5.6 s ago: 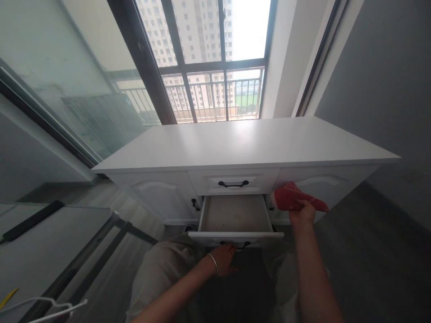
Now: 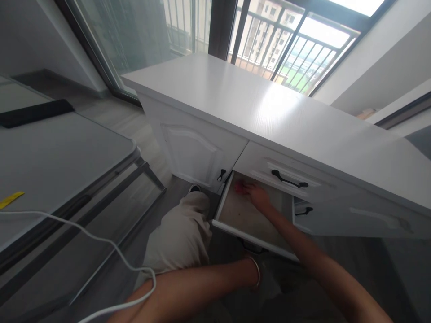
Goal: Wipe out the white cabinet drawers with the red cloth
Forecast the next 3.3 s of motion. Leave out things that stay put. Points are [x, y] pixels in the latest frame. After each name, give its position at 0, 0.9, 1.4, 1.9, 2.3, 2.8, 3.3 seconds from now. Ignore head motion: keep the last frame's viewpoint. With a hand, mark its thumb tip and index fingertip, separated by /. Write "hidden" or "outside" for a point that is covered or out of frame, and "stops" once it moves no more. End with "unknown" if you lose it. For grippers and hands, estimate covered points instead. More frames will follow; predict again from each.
red cloth: [241, 188] [274, 212] [294, 230] [327, 215] [366, 223] [420, 144] [372, 156]
left hand: [254, 294]/[255, 284] [255, 291]/[257, 282] [245, 293]/[248, 279] [254, 279]/[252, 274] [250, 261]/[255, 250] [245, 260]/[254, 250] [252, 251]/[255, 248]
right hand: [249, 196]/[241, 192] [277, 220]/[279, 221] [309, 224]/[305, 224] [345, 218]/[345, 214] [391, 228]/[386, 220] [397, 174]/[392, 153] [388, 210]/[379, 194]

